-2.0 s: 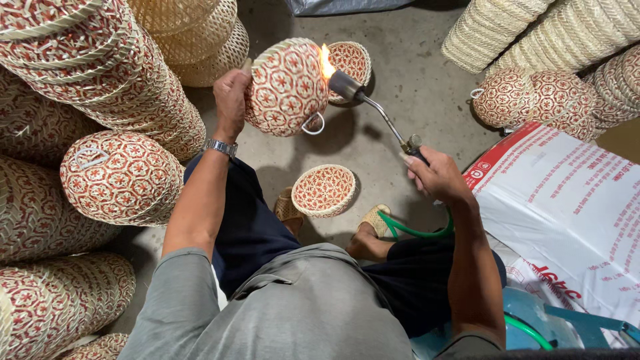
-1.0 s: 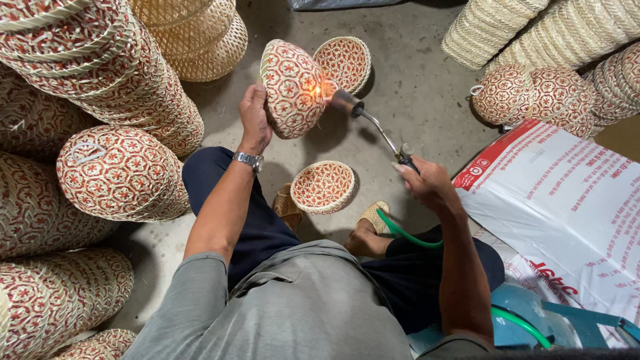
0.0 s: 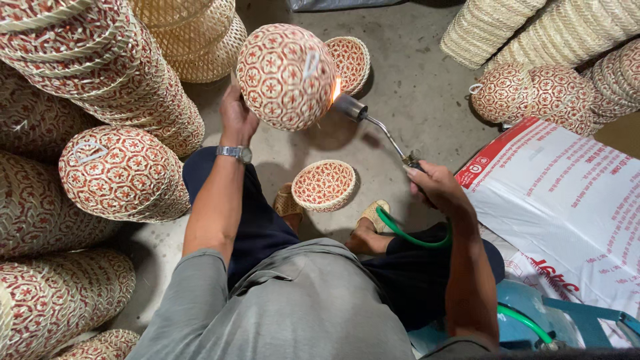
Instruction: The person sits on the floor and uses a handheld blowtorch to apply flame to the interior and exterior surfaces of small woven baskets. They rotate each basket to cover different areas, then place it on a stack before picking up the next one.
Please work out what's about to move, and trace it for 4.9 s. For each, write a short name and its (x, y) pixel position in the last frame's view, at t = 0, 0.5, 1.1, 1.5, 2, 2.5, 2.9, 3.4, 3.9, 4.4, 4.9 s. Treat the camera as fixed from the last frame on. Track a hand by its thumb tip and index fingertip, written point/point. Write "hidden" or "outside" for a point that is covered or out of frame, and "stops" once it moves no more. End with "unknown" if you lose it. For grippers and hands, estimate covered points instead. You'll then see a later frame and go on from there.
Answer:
red and cream woven basket: (286, 77) (299, 94) (276, 66) (301, 82) (324, 96) (361, 147) (343, 130) (330, 96) (298, 68) (305, 76) (306, 78)
handheld blowtorch with green hose: (386, 133) (390, 110) (392, 106) (381, 80) (402, 79) (424, 82) (398, 93) (363, 139) (363, 153) (387, 112) (390, 104)
left hand: (235, 80)/(248, 70) (289, 99)/(289, 85) (288, 120)/(293, 119) (306, 142)/(310, 134) (333, 151)/(341, 142) (327, 129)/(309, 93) (306, 140)/(311, 137) (304, 128)/(296, 114) (287, 111)/(268, 102) (288, 112)/(276, 101) (287, 115)/(275, 101)
right hand: (410, 171)/(415, 187) (418, 149)/(423, 164) (415, 142)/(420, 153) (399, 116)/(409, 128) (384, 129)/(395, 144) (408, 134)/(419, 140) (409, 150)/(410, 157) (377, 171)/(384, 169) (386, 185)/(394, 190) (401, 152)/(407, 163) (399, 147)/(404, 161)

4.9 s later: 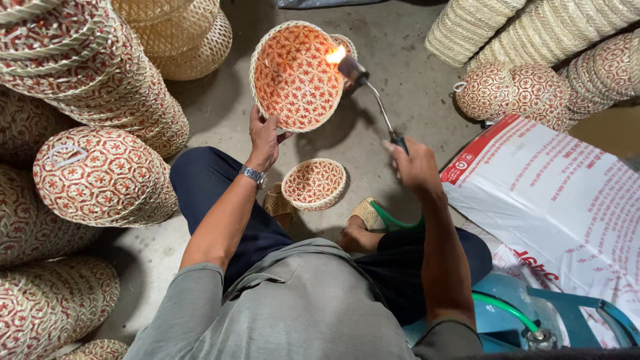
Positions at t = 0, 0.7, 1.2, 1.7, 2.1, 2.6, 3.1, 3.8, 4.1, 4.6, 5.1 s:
red and cream woven basket: (297, 77) (324, 91) (330, 104) (307, 87) (316, 107) (320, 114) (339, 143) (305, 88) (293, 90) (284, 76) (283, 70)
handheld blowtorch with green hose: (380, 103) (357, 103) (355, 101) (378, 151) (387, 106) (372, 109) (396, 109) (379, 115) (391, 112) (378, 125) (392, 124)
left hand: (278, 113)/(265, 99) (297, 120)/(294, 110) (302, 122)/(297, 111) (283, 110)/(281, 102) (283, 117)/(284, 112) (293, 133)/(267, 114) (308, 162)/(286, 129) (284, 96)/(287, 92) (251, 74)/(261, 84) (236, 82)/(253, 69) (233, 78)/(251, 72)
right hand: (389, 146)/(394, 160) (371, 144)/(381, 152) (372, 138)/(380, 138) (395, 181)/(410, 193) (401, 143)/(412, 155) (386, 152)/(394, 166) (376, 147)/(388, 157) (401, 161)/(402, 180) (418, 152)/(419, 172) (405, 161)/(409, 182) (413, 158)/(412, 177)

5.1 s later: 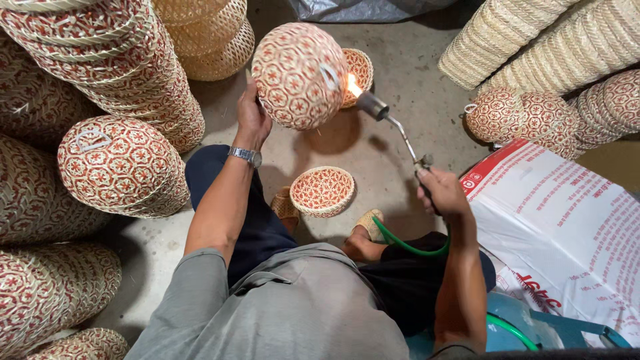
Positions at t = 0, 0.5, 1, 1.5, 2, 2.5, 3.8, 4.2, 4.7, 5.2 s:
red and cream woven basket: (298, 76) (307, 97) (293, 93) (257, 70) (92, 152) (105, 159) (83, 164) stops
red and cream woven basket: (322, 191) (322, 191) (322, 191) (322, 191) (322, 191) (322, 191) (322, 191) (307, 196) (308, 132) (296, 92)
handheld blowtorch with green hose: (403, 135) (382, 126) (370, 157) (442, 121) (428, 130) (425, 133) (446, 128) (450, 135) (408, 142) (380, 140)
left hand: (250, 80)/(266, 76) (282, 96)/(286, 96) (262, 91)/(271, 88) (212, 86)/(204, 63) (64, 209)/(53, 192) (63, 196)/(53, 211) (317, 186)/(290, 168) (296, 214)/(296, 209) (289, 154)/(282, 149) (269, 121)/(260, 101)
right hand: (421, 170)/(420, 188) (409, 163)/(409, 178) (399, 187)/(407, 205) (444, 153)/(440, 171) (431, 164)/(428, 177) (428, 167)/(424, 181) (430, 164)/(427, 175) (431, 170)/(430, 186) (409, 181)/(411, 198) (389, 180)/(395, 192)

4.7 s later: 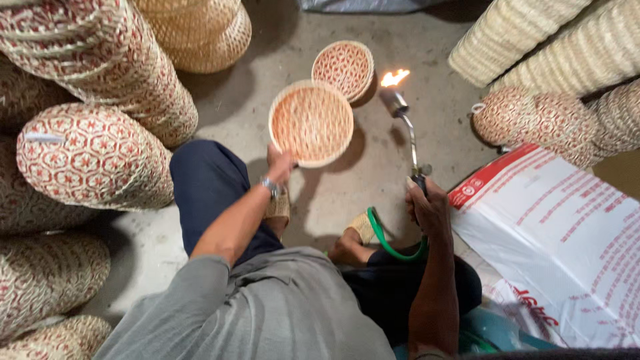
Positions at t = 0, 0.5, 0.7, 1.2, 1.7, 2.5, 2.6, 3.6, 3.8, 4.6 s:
red and cream woven basket: (311, 124) (299, 82) (304, 85) (318, 100) (319, 94) (317, 101) (328, 110) (326, 129) (316, 123) (346, 111)
handheld blowtorch with green hose: (412, 141) (384, 137) (387, 131) (370, 105) (382, 119) (392, 102) (398, 99) (385, 134) (385, 134) (361, 129)
left hand: (291, 145)/(283, 140) (270, 112)/(261, 90) (270, 111)/(263, 88) (283, 111)/(274, 88) (289, 117)/(281, 94) (310, 142)/(299, 131) (320, 152)/(314, 140) (294, 121)/(293, 108) (278, 113)/(279, 95) (316, 129)/(313, 120)
right hand: (410, 182)/(412, 199) (390, 179)/(395, 192) (392, 170)/(396, 185) (381, 150)/(386, 162) (384, 163)/(388, 176) (372, 146)/(380, 161) (367, 140)/(379, 153) (398, 179)/(407, 191) (401, 178)/(411, 193) (372, 164)/(383, 171)

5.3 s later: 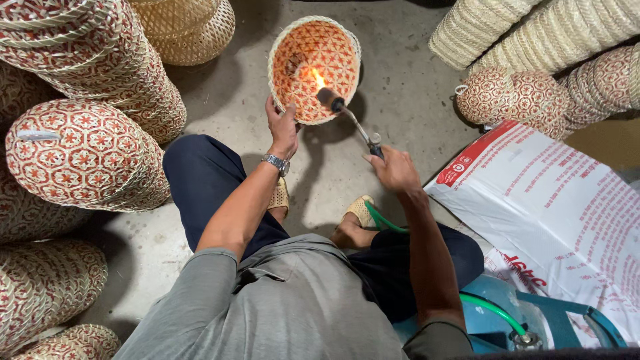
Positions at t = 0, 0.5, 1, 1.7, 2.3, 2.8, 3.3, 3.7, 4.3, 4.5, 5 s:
red and cream woven basket: (314, 70) (307, 66) (317, 73) (304, 65) (301, 71) (304, 67) (305, 81) (302, 76) (299, 98) (297, 95) (294, 94)
handheld blowtorch with green hose: (356, 123) (382, 119) (366, 120) (396, 125) (391, 128) (406, 126) (401, 131) (388, 124) (395, 118) stops
left hand: (291, 103)/(275, 93) (286, 95)/(271, 87) (290, 93)/(279, 83) (266, 60)/(261, 64) (262, 56)/(260, 47) (282, 20)/(280, 9) (305, 37)/(313, 25) (309, 73)/(299, 44) (283, 68)/(288, 71) (278, 71)/(283, 75) (296, 84)/(298, 77)
right hand: (367, 156)/(378, 159) (388, 157)/(397, 160) (375, 152)/(387, 159) (406, 161)/(410, 180) (406, 162)/(410, 181) (421, 169)/(421, 186) (417, 172)/(419, 190) (405, 166)/(409, 182) (410, 154)/(415, 171) (411, 155)/(414, 170) (412, 151)/(420, 169)

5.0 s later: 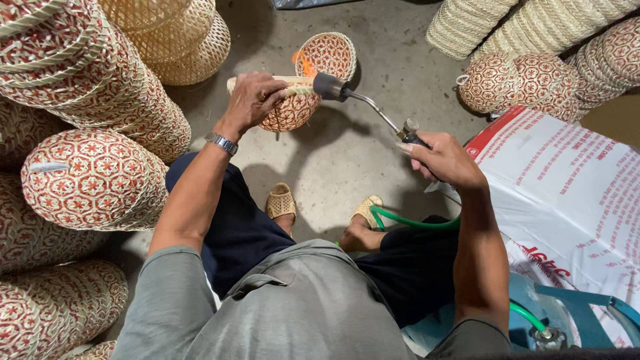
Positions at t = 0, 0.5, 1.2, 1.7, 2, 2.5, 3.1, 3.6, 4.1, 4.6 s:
red and cream woven basket: (283, 102) (284, 96) (286, 79) (279, 70) (282, 72) (289, 73) (302, 102) (290, 106) (283, 99) (308, 107)
handheld blowtorch with green hose: (380, 113) (388, 114) (389, 117) (368, 137) (366, 134) (370, 108) (387, 99) (353, 126) (361, 146) (421, 82)
left hand: (284, 92)/(286, 85) (246, 75)/(252, 82) (238, 89)/(252, 78) (241, 86)/(251, 76) (243, 83)/(250, 79) (253, 80)/(263, 79) (272, 87)/(282, 92) (269, 101)/(274, 101) (255, 106)/(260, 104) (283, 110)/(289, 110)
right hand: (405, 146)/(415, 163) (412, 148)/(419, 165) (410, 156)/(417, 173) (391, 169)/(398, 185) (391, 167)/(399, 183) (392, 152)/(397, 166) (411, 140)/(416, 155) (389, 165)/(395, 179) (398, 178)/(406, 193) (430, 126)/(430, 140)

